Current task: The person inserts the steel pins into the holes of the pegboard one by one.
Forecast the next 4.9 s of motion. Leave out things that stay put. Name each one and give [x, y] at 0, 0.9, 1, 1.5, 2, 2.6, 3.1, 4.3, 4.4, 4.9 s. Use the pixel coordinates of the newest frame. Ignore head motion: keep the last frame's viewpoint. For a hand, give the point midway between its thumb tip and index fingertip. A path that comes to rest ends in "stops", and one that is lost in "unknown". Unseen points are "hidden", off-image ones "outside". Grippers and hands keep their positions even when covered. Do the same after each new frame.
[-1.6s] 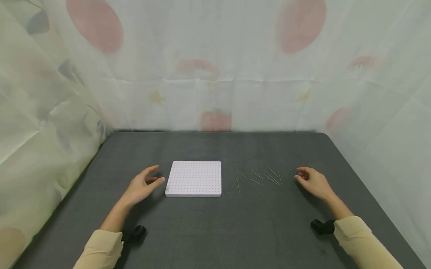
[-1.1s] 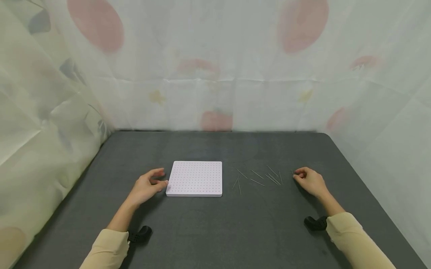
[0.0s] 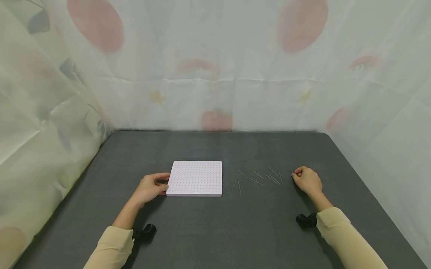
thin steel pin: [293, 177] [290, 173] [290, 173] [289, 171] [278, 164] [258, 156] [240, 159] [207, 169] [204, 171] [197, 173]
right hand: [291, 175] [294, 177] [294, 177] [289, 175] [278, 166] [257, 159] [236, 159] [204, 167] [201, 168] [194, 172]

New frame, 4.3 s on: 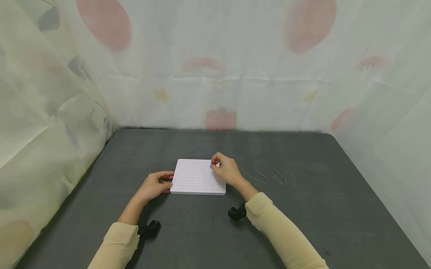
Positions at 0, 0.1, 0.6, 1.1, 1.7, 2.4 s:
thin steel pin: [211, 168] [208, 170] [201, 171] stops
right hand: [208, 165] [205, 167] [198, 170] stops

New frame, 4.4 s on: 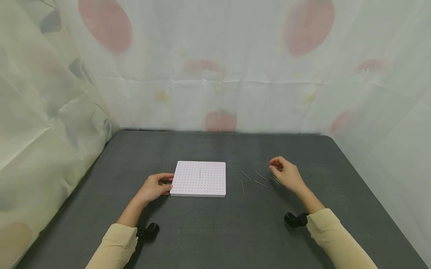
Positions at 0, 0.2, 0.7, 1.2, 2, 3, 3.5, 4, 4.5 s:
thin steel pin: [284, 180] [284, 180] [284, 180] [284, 180] [285, 179] [284, 177] [282, 174] [275, 163] [264, 160]
right hand: [266, 167] [272, 169] [279, 173] [280, 177] [282, 177] [281, 177] [280, 174] [272, 165] [260, 160]

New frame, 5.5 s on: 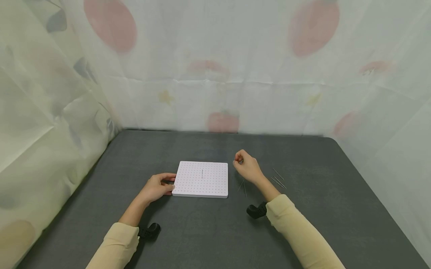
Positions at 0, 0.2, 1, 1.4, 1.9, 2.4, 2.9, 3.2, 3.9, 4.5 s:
thin steel pin: [234, 164] [229, 166] [210, 169] [204, 170] stops
right hand: [230, 162] [225, 162] [206, 165] [201, 167] [199, 167] [198, 169] [201, 167] [206, 167] [220, 165] [242, 156]

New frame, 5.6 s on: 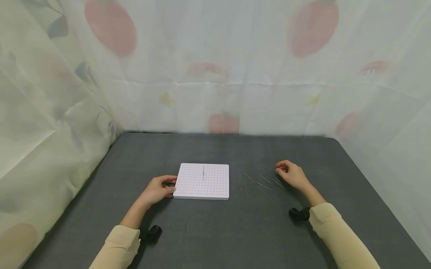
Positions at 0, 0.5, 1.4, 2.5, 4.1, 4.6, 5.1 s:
thin steel pin: [280, 176] [280, 176] [280, 175] [274, 169] [238, 165] [225, 168] [217, 170]
right hand: [273, 169] [275, 174] [275, 175] [271, 169] [234, 163] [221, 165] [212, 167]

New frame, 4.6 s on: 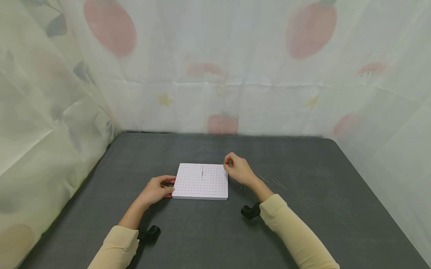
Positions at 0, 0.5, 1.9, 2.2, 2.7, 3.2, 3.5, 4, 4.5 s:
thin steel pin: [224, 168] [216, 170] [205, 174] stops
right hand: [220, 165] [211, 167] [201, 173] [202, 174] [203, 171] [213, 168] [221, 166] [240, 162] [260, 167]

